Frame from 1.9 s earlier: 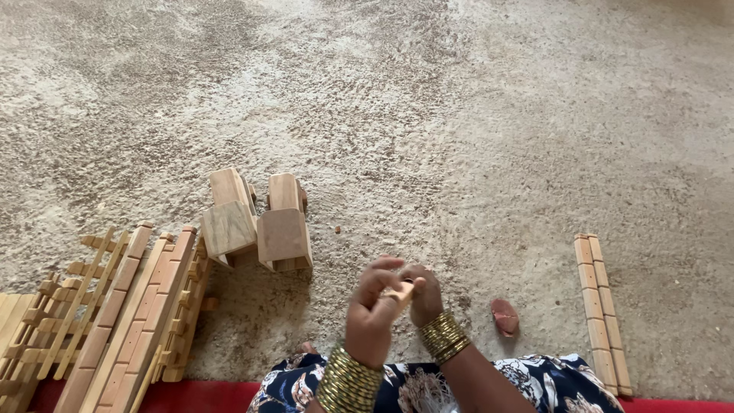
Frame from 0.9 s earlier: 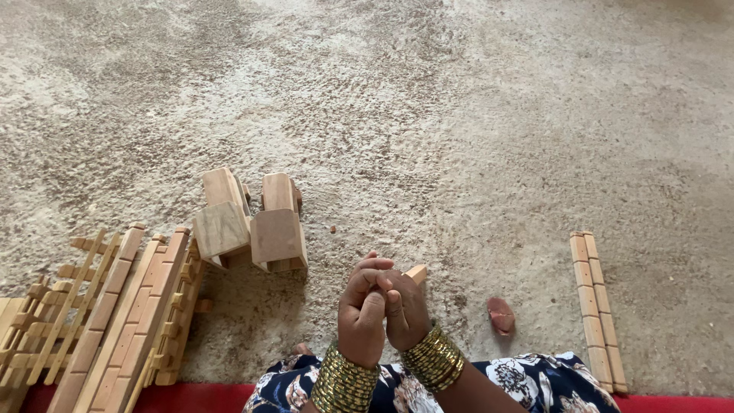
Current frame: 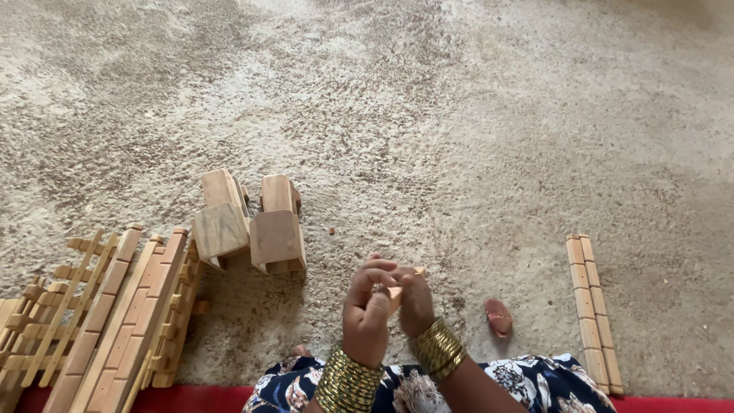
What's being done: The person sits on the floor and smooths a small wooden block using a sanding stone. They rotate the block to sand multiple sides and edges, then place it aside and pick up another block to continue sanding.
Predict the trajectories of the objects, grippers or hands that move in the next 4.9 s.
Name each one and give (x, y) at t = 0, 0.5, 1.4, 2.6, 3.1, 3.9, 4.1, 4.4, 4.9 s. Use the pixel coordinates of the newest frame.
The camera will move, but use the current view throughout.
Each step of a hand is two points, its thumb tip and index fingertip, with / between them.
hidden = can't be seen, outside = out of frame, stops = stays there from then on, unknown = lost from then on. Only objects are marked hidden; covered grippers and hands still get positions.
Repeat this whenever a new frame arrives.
long grooved wooden block: (398, 289) (387, 291) (377, 293) (374, 294) (362, 284) (381, 288) (375, 289) (381, 291) (386, 294)
left hand: (383, 295)/(392, 289) (358, 287)/(368, 282) (293, 295)/(328, 290) (348, 305)/(353, 292) (328, 291)/(327, 278) (338, 286)/(343, 281) (330, 283)/(331, 279) (353, 287)/(353, 283) (370, 299)/(362, 274)
right hand: (405, 274)/(379, 284) (395, 280)/(378, 286) (436, 265)/(435, 277) (402, 278)/(383, 276) (385, 286)/(384, 262) (373, 306)/(355, 280) (385, 284)/(372, 284) (410, 277)/(400, 271) (378, 307)/(361, 291)

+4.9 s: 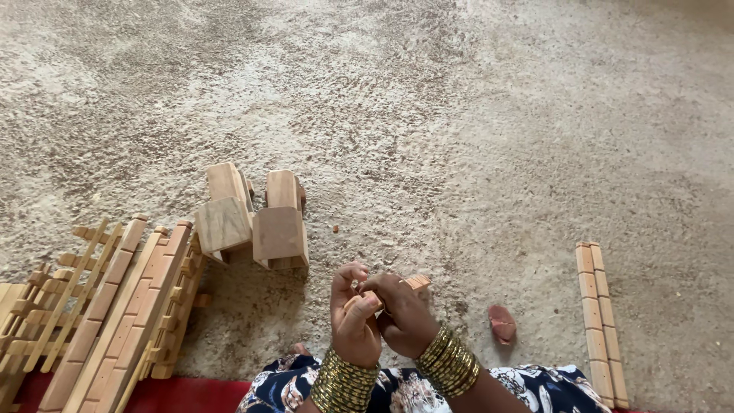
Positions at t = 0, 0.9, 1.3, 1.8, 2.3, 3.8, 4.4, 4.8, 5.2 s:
small piece of sandpaper: hidden hidden hidden (421, 285) (385, 299) (370, 322) (398, 292) hidden hidden
left hand: (371, 299)/(364, 273) (386, 309)/(377, 275) (384, 305)/(377, 274) (384, 299)/(377, 271) (373, 297)/(367, 271) (339, 308)/(340, 298) (357, 336)/(354, 341) (358, 327)/(361, 342) (339, 304)/(345, 315)
right hand: (379, 308)/(362, 291) (409, 288)/(406, 281) (405, 289)/(402, 282) (413, 279)/(403, 264) (375, 300)/(374, 281) (367, 325)/(362, 299) (384, 295)/(388, 288) (365, 334)/(373, 292) (384, 293)/(382, 281)

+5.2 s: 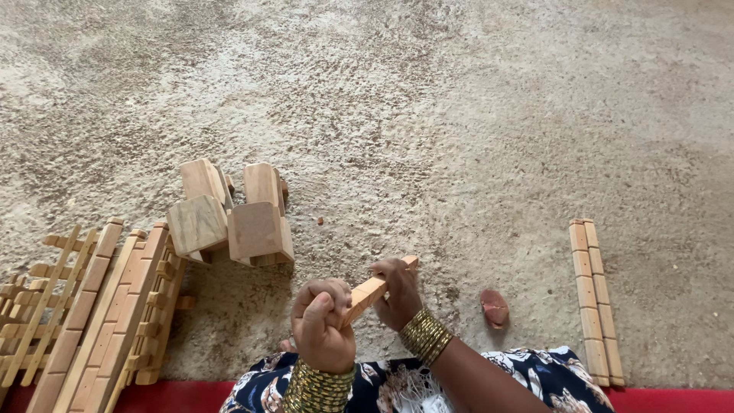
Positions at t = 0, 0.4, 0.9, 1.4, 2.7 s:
long grooved wooden block: (370, 291) (370, 289) (359, 288) (387, 285) (356, 259)
small piece of sandpaper: hidden hidden (390, 263) hidden (356, 257)
left hand: (324, 299)/(330, 310) (333, 285)/(342, 293) (309, 282)/(317, 288) (358, 296)/(367, 304) (296, 242)/(315, 244)
right hand: (376, 282)/(372, 271) (389, 264)/(378, 258) (380, 281)/(359, 264) (400, 263)/(405, 238) (375, 275)/(362, 252)

